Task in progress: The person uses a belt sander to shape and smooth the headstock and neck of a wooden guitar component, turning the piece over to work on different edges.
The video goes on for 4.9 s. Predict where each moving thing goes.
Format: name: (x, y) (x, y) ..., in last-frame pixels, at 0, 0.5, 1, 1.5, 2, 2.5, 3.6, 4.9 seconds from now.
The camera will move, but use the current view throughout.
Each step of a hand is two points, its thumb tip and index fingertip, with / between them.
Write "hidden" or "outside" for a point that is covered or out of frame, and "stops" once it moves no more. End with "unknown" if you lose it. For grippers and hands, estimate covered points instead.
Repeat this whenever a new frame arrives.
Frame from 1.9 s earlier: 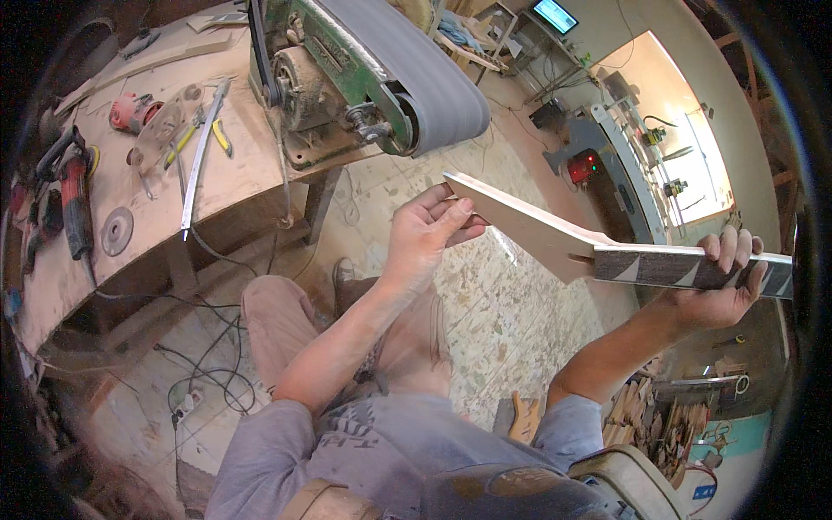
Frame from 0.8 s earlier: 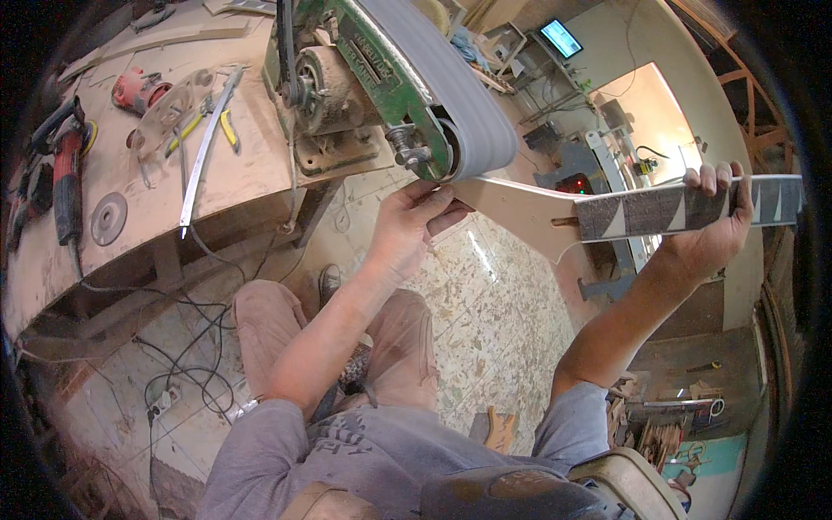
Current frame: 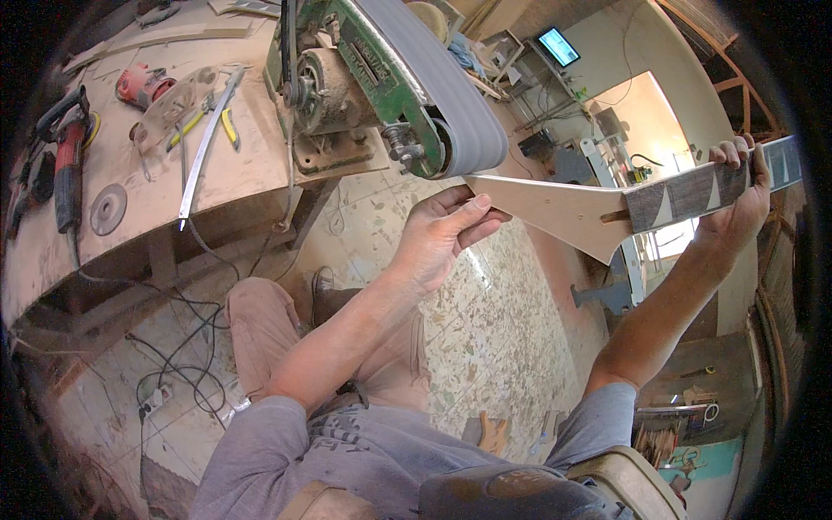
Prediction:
wooden guitar neck with pointed headstock: (667, 201) (668, 200) (645, 193) (600, 171) (564, 158) (606, 154) (552, 142) (632, 289)
left hand: (483, 196)/(491, 193) (485, 195)/(493, 193) (466, 194)/(473, 186) (433, 190)/(442, 184) (405, 192)/(414, 185) (438, 195)/(446, 189) (398, 199)/(408, 193) (475, 215)/(475, 203)
right hand: (753, 150)/(747, 142) (756, 148)/(746, 138) (742, 140)/(732, 134) (704, 109)/(690, 103) (647, 98)/(632, 93) (686, 86)/(676, 86) (621, 77)/(610, 81) (746, 305)/(743, 282)

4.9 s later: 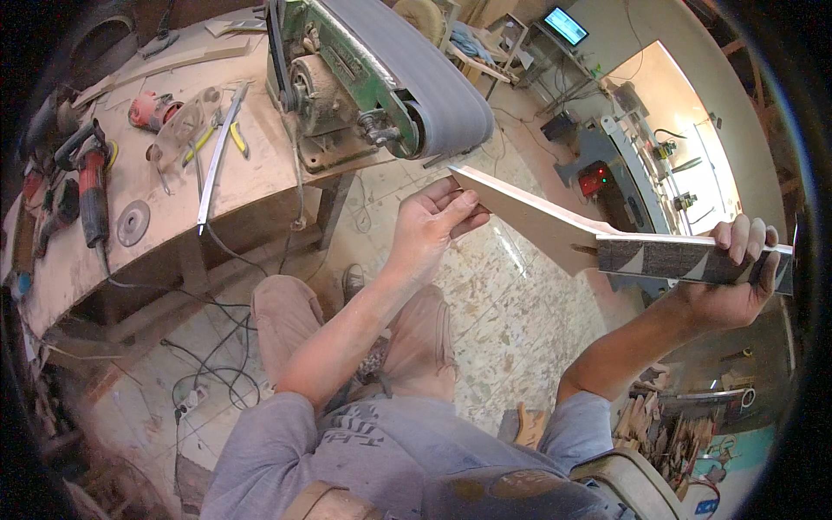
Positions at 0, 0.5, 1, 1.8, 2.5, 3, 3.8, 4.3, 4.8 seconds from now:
wooden guitar neck with pointed headstock: (642, 255) (634, 213) (654, 198) (609, 162) (665, 162) (661, 159) (606, 140) (558, 128) (623, 128)
left hand: (472, 193)/(475, 182) (458, 174)/(463, 166) (468, 174)/(477, 171) (435, 170)/(442, 163) (475, 171)/(485, 166) (475, 169)/(485, 165) (435, 171)/(444, 163) (406, 172)/(415, 168) (450, 170)/(459, 166)
right hand: (773, 266)/(766, 239) (774, 202)/(764, 179) (776, 165)/(766, 150) (732, 112)/(718, 100) (758, 104)/(749, 94) unknown

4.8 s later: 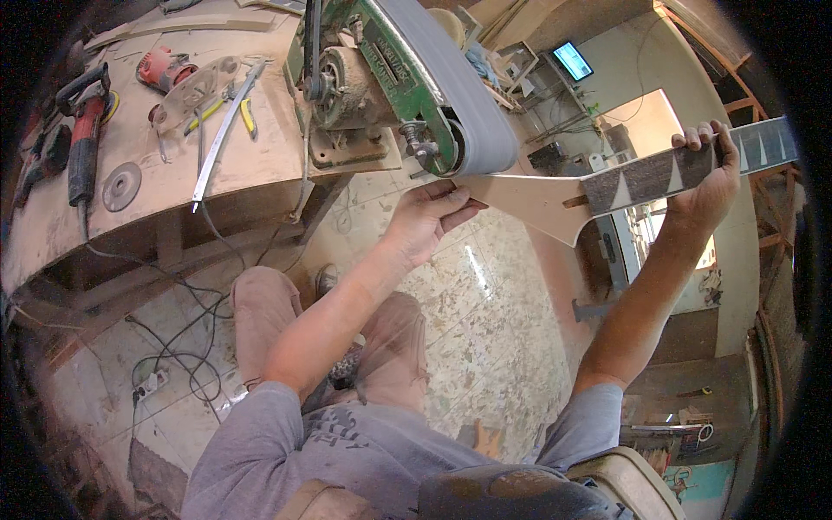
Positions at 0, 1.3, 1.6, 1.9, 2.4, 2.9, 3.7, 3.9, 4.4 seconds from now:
wooden guitar neck with pointed headstock: (632, 182) (654, 174) (636, 173) (619, 171) (594, 163) (566, 160) (486, 282) (465, 298) (460, 311)
left hand: (462, 191)/(469, 187) (483, 192)/(492, 188) (469, 191)/(476, 186) (453, 189)/(461, 185) (432, 189)/(439, 185) (414, 192)/(422, 185) (351, 238)/(327, 209) (341, 249)/(314, 208) (344, 258)/(322, 217)
right hand: (721, 131)/(712, 127) (727, 119)/(719, 115) (714, 117)/(706, 114) (698, 117)/(691, 113) (669, 111)/(662, 110) (642, 107)/(630, 106) (565, 288)/(541, 264) (528, 308)/(505, 284) (531, 322)/(504, 308)

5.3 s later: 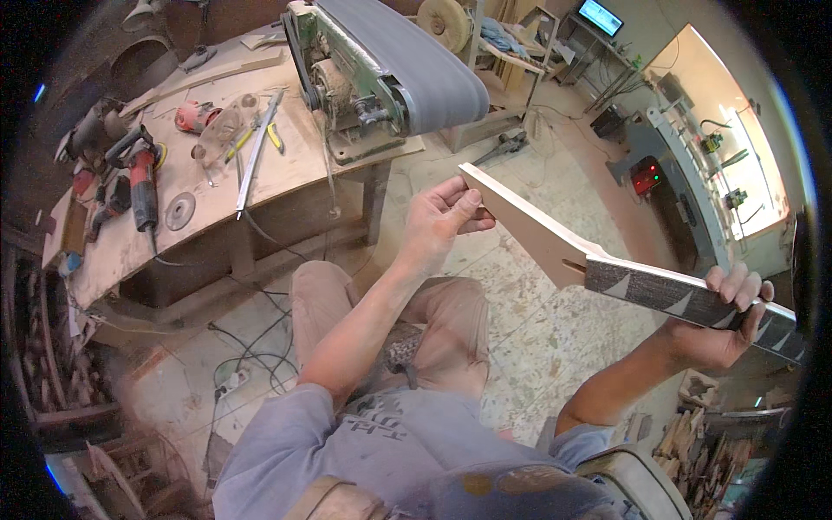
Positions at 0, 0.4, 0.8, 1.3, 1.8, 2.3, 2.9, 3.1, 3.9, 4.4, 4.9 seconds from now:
wooden guitar neck with pointed headstock: (629, 281) (647, 203) (627, 160) (626, 136) (553, 116) (581, 257) (594, 306) (593, 299) (590, 294) (585, 286) (601, 304)
left hand: (476, 190)/(485, 182) (465, 158)/(479, 156) (452, 150)/(464, 148) (455, 152)/(466, 145) (419, 152)/(427, 148) (425, 190)/(429, 172) (480, 167)/(490, 163) (477, 157)/(488, 156) (471, 152)/(480, 151) (456, 153)/(466, 150) (469, 220)/(470, 186)

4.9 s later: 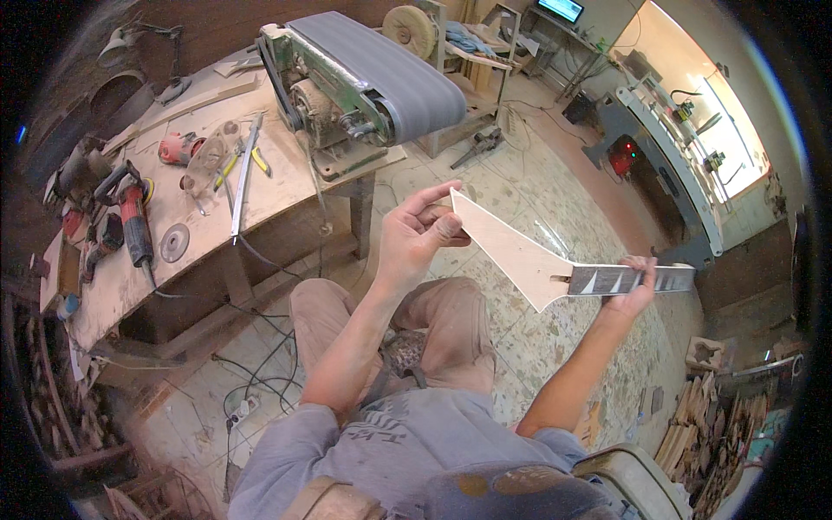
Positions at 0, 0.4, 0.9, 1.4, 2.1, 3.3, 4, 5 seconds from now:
wooden guitar neck with pointed headstock: (593, 279) (566, 293) (559, 307) (550, 308) (551, 308) (537, 282) (554, 278) (550, 206)
left hand: (457, 217)/(454, 185) (477, 247)/(475, 220) (477, 261)/(467, 254) (481, 252)/(483, 249) (486, 245)/(489, 245) (434, 236)/(430, 223) (444, 230)/(422, 196) (572, 231)/(564, 220)
right hand: (653, 260)/(647, 266) (597, 267)/(591, 274) (585, 280)/(580, 286) (567, 284)/(562, 291) (567, 287)/(563, 293) (606, 266)/(594, 267) (666, 344)/(648, 266) (551, 291)/(523, 263)

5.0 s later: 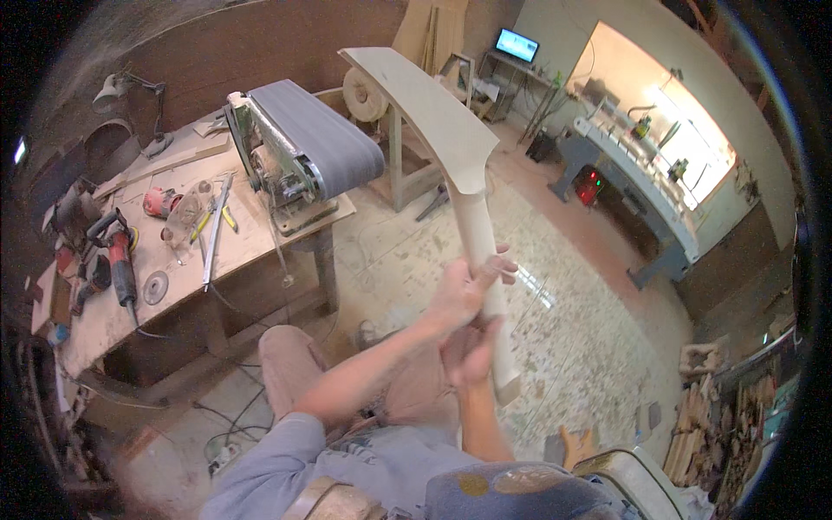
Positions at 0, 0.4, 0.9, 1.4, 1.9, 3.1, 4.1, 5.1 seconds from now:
wooden guitar neck with pointed headstock: (477, 240) (449, 226) (392, 230) (375, 224) (375, 238) (380, 251) (385, 216) (384, 227)
left hand: (493, 259)/(492, 251) (458, 246)/(455, 246) (406, 268)/(404, 254) (383, 269)/(376, 254) (387, 283)/(379, 270) (386, 288)/(380, 277) (392, 269)/(393, 249) (394, 277)/(388, 259)
right hand: (492, 320)/(463, 299) (604, 166)/(560, 146) (433, 68)/(410, 78) (401, 81)/(400, 80) (392, 106)/(400, 97) (404, 134)/(412, 126) (387, 62)/(397, 69) (386, 77)/(392, 91)

